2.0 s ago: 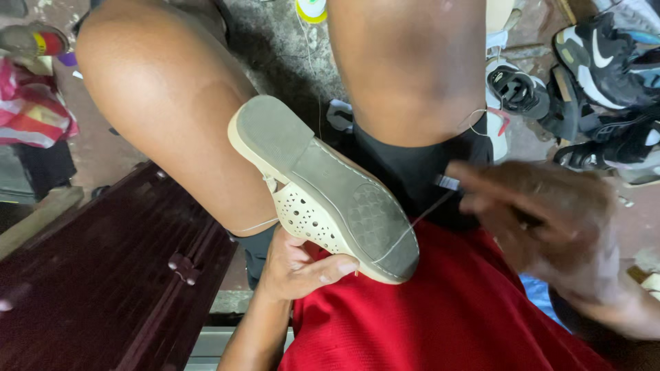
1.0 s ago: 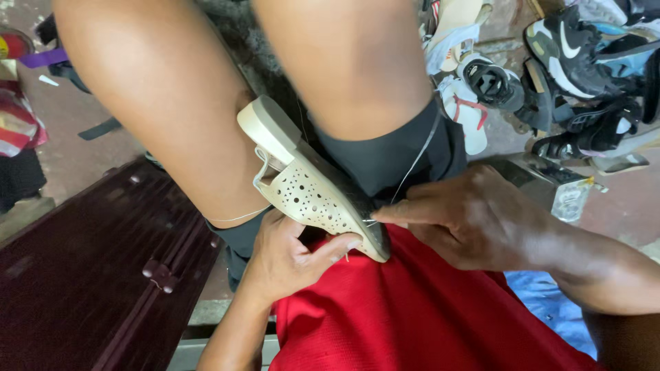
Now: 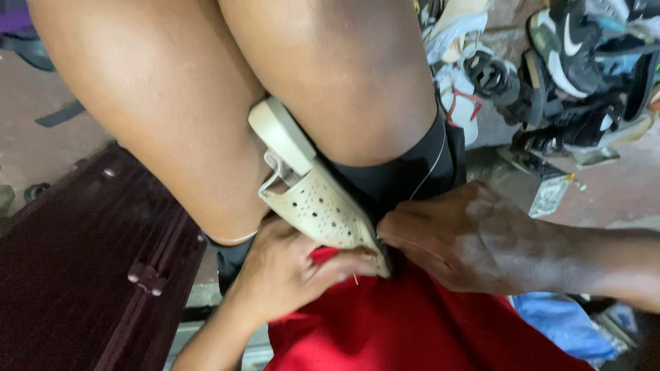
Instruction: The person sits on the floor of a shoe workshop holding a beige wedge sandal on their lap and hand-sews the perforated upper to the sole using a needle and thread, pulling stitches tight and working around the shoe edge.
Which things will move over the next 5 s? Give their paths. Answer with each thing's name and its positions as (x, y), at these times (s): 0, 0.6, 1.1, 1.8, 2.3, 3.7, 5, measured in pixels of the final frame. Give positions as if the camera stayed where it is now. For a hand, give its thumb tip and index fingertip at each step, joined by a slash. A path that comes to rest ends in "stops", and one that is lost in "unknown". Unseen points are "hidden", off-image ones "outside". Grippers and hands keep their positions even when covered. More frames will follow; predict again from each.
beige perforated sandal: (316, 194) (312, 183) (316, 188) (322, 193) (314, 201) (307, 212) (303, 203)
stitching awl needle: (388, 236) (380, 220) (384, 231) (389, 228) (385, 225) hidden hidden
white sewing thread: (428, 175) (418, 164) (426, 174) (432, 175) (383, 226) (399, 290) (424, 200)
left hand: (354, 259)/(344, 231) (308, 251)/(292, 228) (298, 236)/(309, 222) (345, 242)/(349, 230) (331, 248)/(331, 241) (403, 295)/(405, 210) (417, 290)/(407, 193)
right hand: (399, 243)/(397, 236) (397, 222)/(388, 215) (403, 235)/(391, 224) (417, 242)/(405, 224) (394, 238)/(440, 225) (387, 262)/(386, 248) (540, 99)/(530, 106)

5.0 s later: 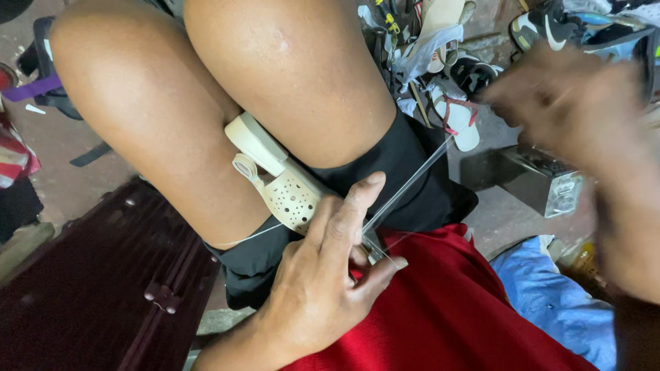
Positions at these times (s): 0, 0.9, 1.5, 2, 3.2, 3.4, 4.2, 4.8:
beige perforated sandal: (291, 192) (305, 179) (299, 177) (306, 175) (301, 175) (298, 171) (282, 181) (283, 177)
stitching awl needle: hidden (423, 190) (381, 208) (408, 208) (385, 149) (389, 140) (361, 187) (342, 220)
white sewing thread: (404, 188) (393, 197) (243, 227) (398, 191) (402, 127) (407, 117) (427, 149) (410, 149)
left hand: (399, 265)/(370, 173) (291, 218)/(283, 212) (178, 230)/(166, 238) (330, 219)/(323, 205) (325, 221)/(336, 215) (329, 218)/(331, 209) (319, 237)/(318, 224) (327, 230)/(321, 216)
right hand: (506, 90)/(499, 97) (414, 229)/(392, 163) (358, 234)/(352, 187) (422, 255)/(403, 163) (378, 167)/(384, 189) (368, 154)/(378, 177) (401, 230)/(371, 212) (393, 230)/(353, 207)

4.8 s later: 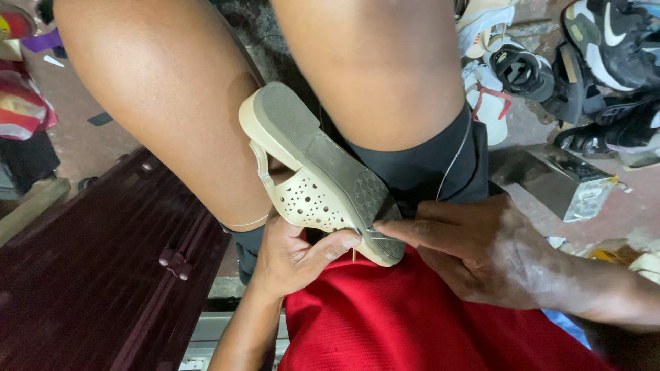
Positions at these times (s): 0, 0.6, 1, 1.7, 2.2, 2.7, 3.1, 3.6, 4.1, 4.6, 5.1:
beige perforated sandal: (318, 180) (312, 159) (308, 163) (326, 167) (325, 162) (329, 170) (332, 168) (339, 164) (335, 138) (346, 141) (340, 132)
stitching awl needle: (372, 229) (375, 204) (384, 202) (396, 200) hidden hidden hidden (429, 181) (475, 188) (550, 198) (492, 197)
white sewing thread: (452, 165) (442, 141) (434, 145) (275, 226) (319, 226) (456, 153) (454, 146) (415, 185) (441, 184) (468, 215) (459, 144)
left hand: (355, 236)/(351, 221) (365, 227)/(349, 191) (361, 229)/(352, 203) (187, 218)/(185, 223) (272, 243)/(275, 242) (336, 218)/(345, 212) (339, 218)/(350, 207) (337, 208)/(334, 196) (426, 201)/(434, 177) (404, 218)/(439, 162) (435, 235)/(414, 121)
right hand: (422, 243)/(386, 218) (431, 221)/(387, 192) (388, 221)/(392, 212) (413, 203)/(403, 197) (411, 195)/(400, 194) (412, 214)/(401, 200) (414, 206)/(413, 184) (440, 179)/(488, 178) (446, 211)/(494, 192) (526, 240)/(520, 239) (610, 34)/(619, 15)

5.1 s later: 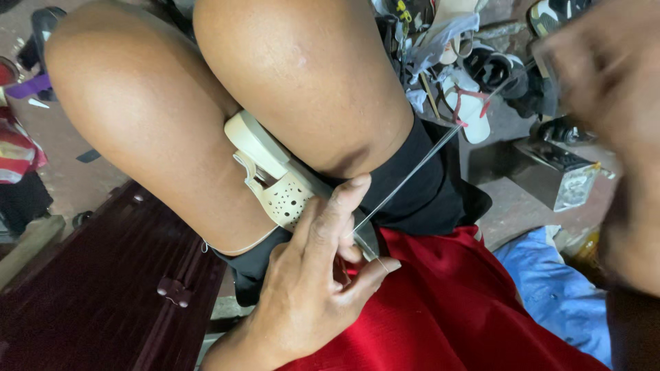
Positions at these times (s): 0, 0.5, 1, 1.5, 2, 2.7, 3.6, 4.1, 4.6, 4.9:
beige perforated sandal: (289, 188) (282, 188) (298, 192) (301, 191) (297, 196) (304, 199) (297, 197) (285, 211) (299, 203) (297, 204)
stitching awl needle: (439, 226) (406, 225) (379, 223) (375, 222) (347, 222) (433, 165) (369, 227) (343, 252) (352, 237) (354, 236)
white sewing thread: (408, 177) (378, 252) (369, 217) (387, 193) (364, 224) (406, 150) (370, 222) (384, 185) (372, 180) (376, 180)
left hand: (392, 266)/(355, 171) (374, 258)/(355, 194) (286, 256)/(262, 294) (263, 246)/(257, 230) (316, 233)/(309, 245) (328, 237)/(335, 236) (333, 236)/(333, 228) (321, 261)/(324, 251) (336, 258)/(330, 243) (347, 263)/(331, 235)
right hand: (534, 65)/(539, 48) (411, 239)/(390, 202) (353, 255)/(347, 205) (369, 262)/(362, 184) (364, 272)/(361, 207) (417, 195)/(420, 216) (429, 190)/(390, 200) (394, 261)/(358, 246) (400, 248)/(363, 231) (412, 245)/(363, 226)

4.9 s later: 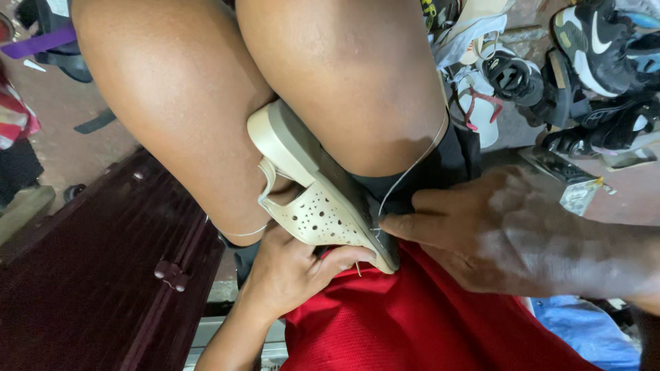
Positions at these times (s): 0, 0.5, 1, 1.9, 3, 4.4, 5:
beige perforated sandal: (320, 192) (315, 191) (331, 187) (326, 184) (341, 181) (315, 171) (317, 175)
stitching awl needle: (375, 230) (383, 225) (392, 220) hidden (448, 169) hidden hidden
white sewing thread: (404, 173) (421, 169) (279, 244) (439, 149) (424, 189) (447, 161) (396, 189)
left hand: (369, 257)/(354, 227) (368, 255)/(361, 238) (200, 240)/(214, 253) (324, 228)/(332, 221) (327, 232)/(321, 212) (408, 254)/(401, 173) (416, 253)/(392, 166)
right hand: (436, 244)/(386, 220) (384, 248)/(388, 234) (406, 222)/(404, 215) (401, 227)/(392, 213) (456, 174)/(500, 168) (391, 236)/(393, 231) (469, 203)/(454, 174)

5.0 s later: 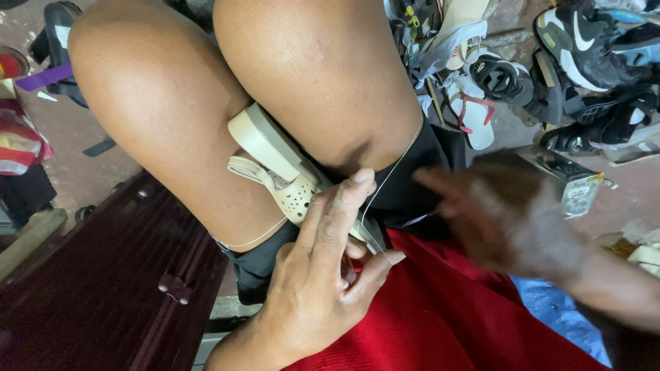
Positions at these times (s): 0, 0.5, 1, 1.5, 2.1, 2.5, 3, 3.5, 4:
beige perforated sandal: (293, 181) (308, 195) (312, 190) (313, 193) (312, 193) (313, 199) (313, 192) (300, 200) (303, 197)
stitching awl needle: hidden hidden (381, 217) (404, 231) (458, 188) (399, 180) (379, 200) (363, 217) (349, 232)
white sewing thread: (375, 194) (388, 218) (251, 234) (383, 207) (391, 209) (421, 137) (424, 133) (400, 190) (389, 171)
left hand: (396, 257)/(361, 168) (303, 245)/(293, 250) (195, 246)/(188, 250) (334, 232)/(324, 223) (329, 239)/(325, 224) (343, 243)/(347, 238) (356, 249)/(347, 230) (332, 253)/(334, 243) (335, 248)/(333, 232)
right hand: (455, 206)/(436, 176) (377, 269)/(366, 196) (360, 249)/(352, 195) (393, 275)/(374, 167) (412, 197)/(418, 206) (386, 199)/(396, 214) (401, 196)/(398, 217) (422, 235)/(383, 225) (407, 242)/(365, 220)

